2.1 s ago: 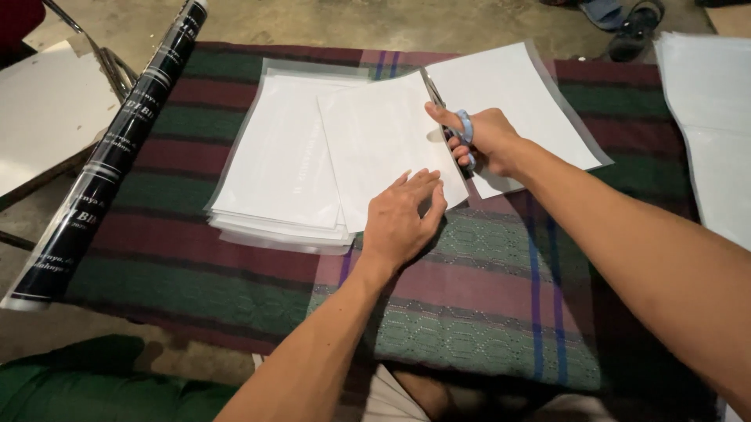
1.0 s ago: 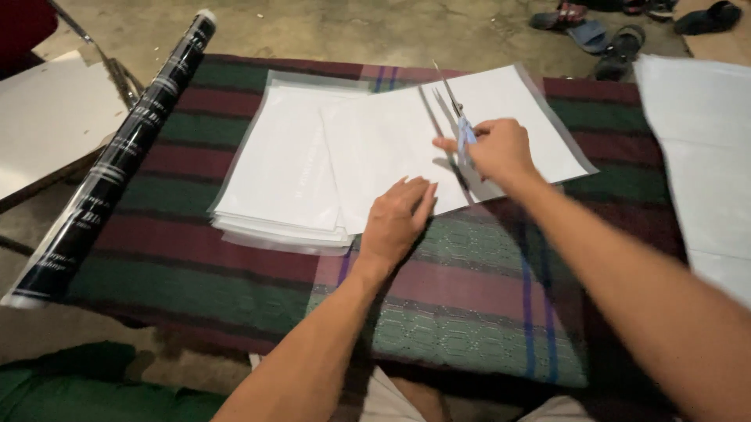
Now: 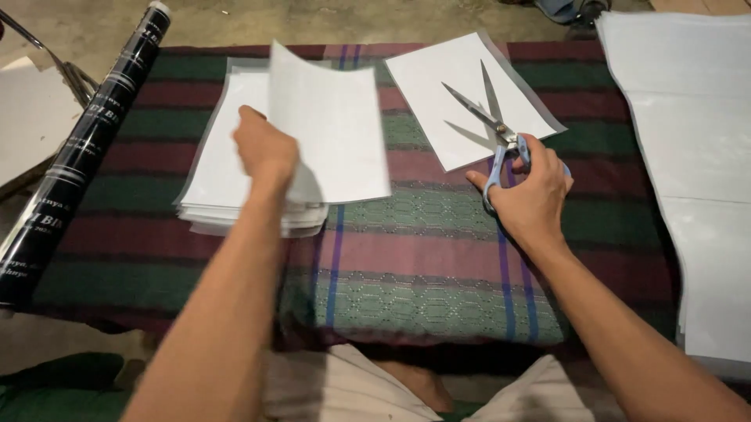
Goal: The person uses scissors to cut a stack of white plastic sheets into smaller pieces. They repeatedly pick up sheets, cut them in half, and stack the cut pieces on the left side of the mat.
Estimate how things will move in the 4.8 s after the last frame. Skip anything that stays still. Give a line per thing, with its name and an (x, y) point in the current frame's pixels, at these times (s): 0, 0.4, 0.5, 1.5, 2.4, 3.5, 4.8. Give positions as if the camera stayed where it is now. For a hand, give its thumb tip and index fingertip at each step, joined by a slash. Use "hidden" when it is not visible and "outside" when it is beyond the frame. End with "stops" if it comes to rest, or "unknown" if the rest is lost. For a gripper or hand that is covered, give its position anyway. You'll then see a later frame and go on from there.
blue-handled scissors: (502, 132) (491, 137) (487, 137) (557, 113) (506, 111) (493, 119) (576, 97)
white laminated sheet: (329, 129) (273, 136) (272, 139) (267, 137) hidden hidden hidden
white laminated sheet with clear border: (469, 101) (469, 101) (469, 101) (465, 94) (296, 126) (268, 136) (258, 148)
left hand: (277, 142)/(262, 125) (226, 143)/(206, 129) (225, 146)/(205, 132) (479, 148)/(422, 109) (227, 149)/(212, 145) (213, 174)/(196, 176) (406, 162)/(399, 145)
right hand: (466, 179)/(519, 139) (466, 177)/(519, 139) (466, 178)/(518, 140) (506, 171)/(567, 131) (501, 171)/(536, 136) (504, 169)/(526, 146) (644, 140)/(658, 135)

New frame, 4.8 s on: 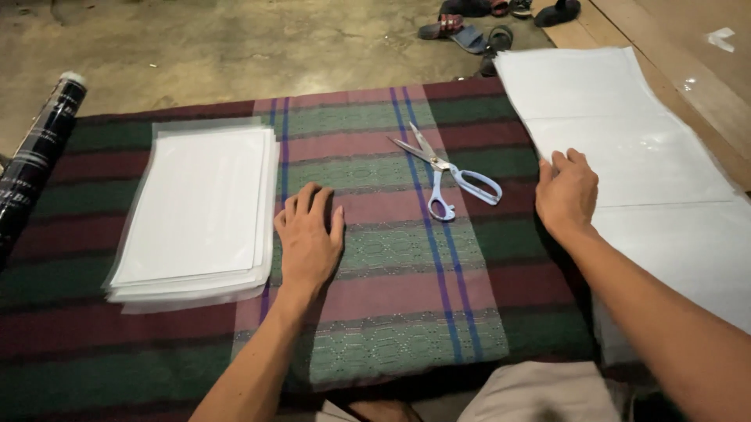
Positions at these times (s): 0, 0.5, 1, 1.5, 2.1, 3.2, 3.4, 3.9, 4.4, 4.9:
blue-handled scissors: (441, 168) (441, 168) (441, 168) (441, 168) (441, 168) (441, 168) (441, 168) (445, 210) (427, 202) (435, 235)
long three-panel laminated sheet: (634, 166) (643, 168) (639, 166) (639, 158) (514, 154) (365, 152) (367, 150) (358, 139) (345, 144) (349, 139)
left hand: (340, 210)/(331, 195) (339, 208)/(332, 194) (339, 210)/(332, 194) (338, 211)/(331, 192) (378, 196)/(366, 196) (314, 197)/(289, 198) (303, 186)/(298, 195) (291, 173)/(279, 182) (302, 188)/(298, 201) (309, 199)/(324, 203)
right hand: (544, 162)/(555, 156) (572, 156)/(572, 170) (556, 180)/(559, 161) (571, 166)/(549, 162) (463, 178)/(439, 162) (438, 206)/(454, 198) (440, 215)/(450, 211) (444, 214)/(439, 199) (446, 226)/(467, 190) (474, 256)/(471, 229)

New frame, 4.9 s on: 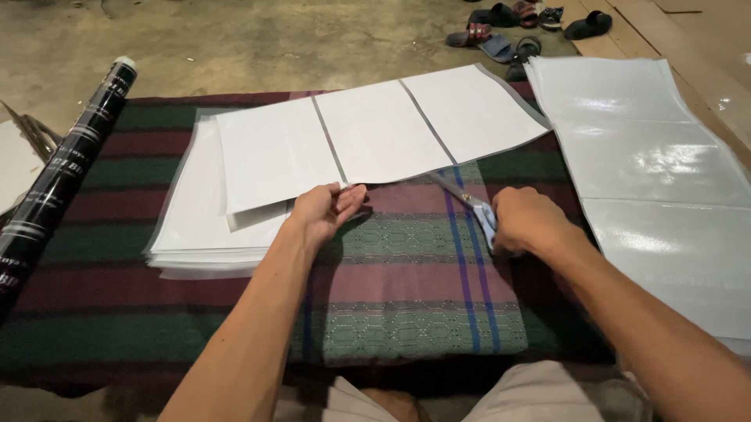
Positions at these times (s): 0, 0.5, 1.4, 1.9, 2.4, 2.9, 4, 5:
blue-handled scissors: (474, 206) (419, 241) (340, 251) (331, 246) (333, 243) (318, 217) (306, 192) (356, 157)
left hand: (336, 188)/(351, 192) (339, 213)/(343, 179) (334, 205)/(341, 192) (331, 204)/(343, 190) (331, 203)/(343, 187) (328, 201)/(340, 185) (325, 199)/(337, 183) (305, 201)/(315, 171)
right hand: (497, 249)/(494, 223) (419, 247)/(434, 259) (342, 237)/(360, 267) (341, 232)/(358, 265) (349, 235)/(367, 262) (337, 214)/(352, 235) (331, 197)/(348, 216) (405, 194)/(411, 165)

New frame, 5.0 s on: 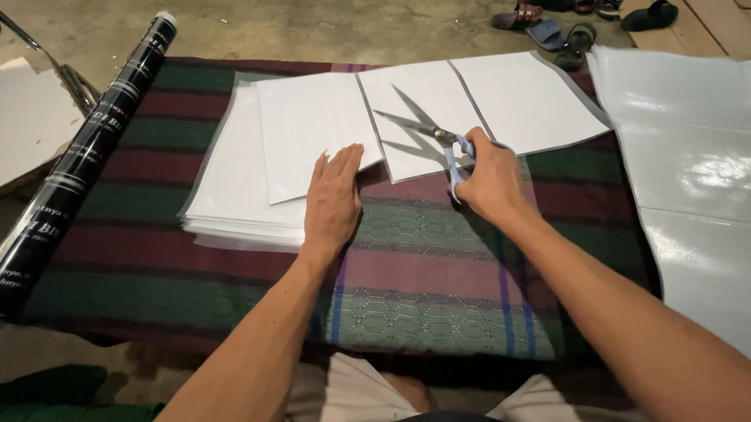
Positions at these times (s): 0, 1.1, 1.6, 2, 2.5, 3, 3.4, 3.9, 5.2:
blue-handled scissors: (444, 137) (464, 169) (445, 211) (444, 217) (419, 206) (402, 182) (402, 187) (399, 167) (397, 158)
long three-panel laminated sheet: (428, 117) (450, 139) (450, 141) (450, 141) (451, 140) (444, 137) stops
left hand: (349, 177)/(363, 147) (369, 199)/(372, 184) (385, 156)/(377, 156) (410, 188)/(384, 154) (394, 172)/(385, 184) (394, 172)/(386, 179) (391, 169)/(388, 179) (387, 159)/(385, 181) (384, 168)/(380, 178)
right hand: (453, 182)/(465, 151) (481, 205)/(488, 180) (426, 199)/(433, 242) (430, 208)/(428, 250) (400, 190)/(404, 229) (378, 182)/(388, 205) (376, 183)/(387, 210) (378, 165)/(392, 191) (376, 156)/(386, 181)

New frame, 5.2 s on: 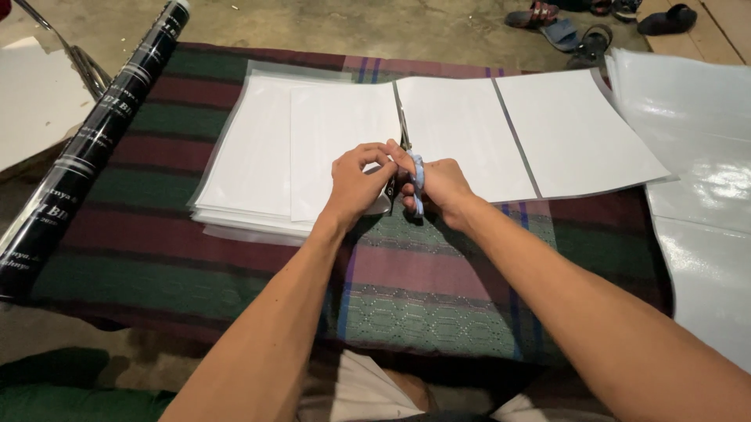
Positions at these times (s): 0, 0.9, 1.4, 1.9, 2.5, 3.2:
blue-handled scissors: (411, 156) (410, 149) (407, 145) (404, 128) (403, 122) (465, 139)
left hand: (397, 166)/(392, 176) (393, 162)/(391, 173) (393, 162)/(392, 171) (392, 165)/(392, 173) (394, 165)/(392, 174) (371, 139)/(373, 143)
right hand: (390, 154)/(398, 179) (384, 136)/(401, 172) (378, 130)/(399, 168) (378, 114)/(398, 149) (375, 105)/(395, 139) (441, 174)/(473, 172)

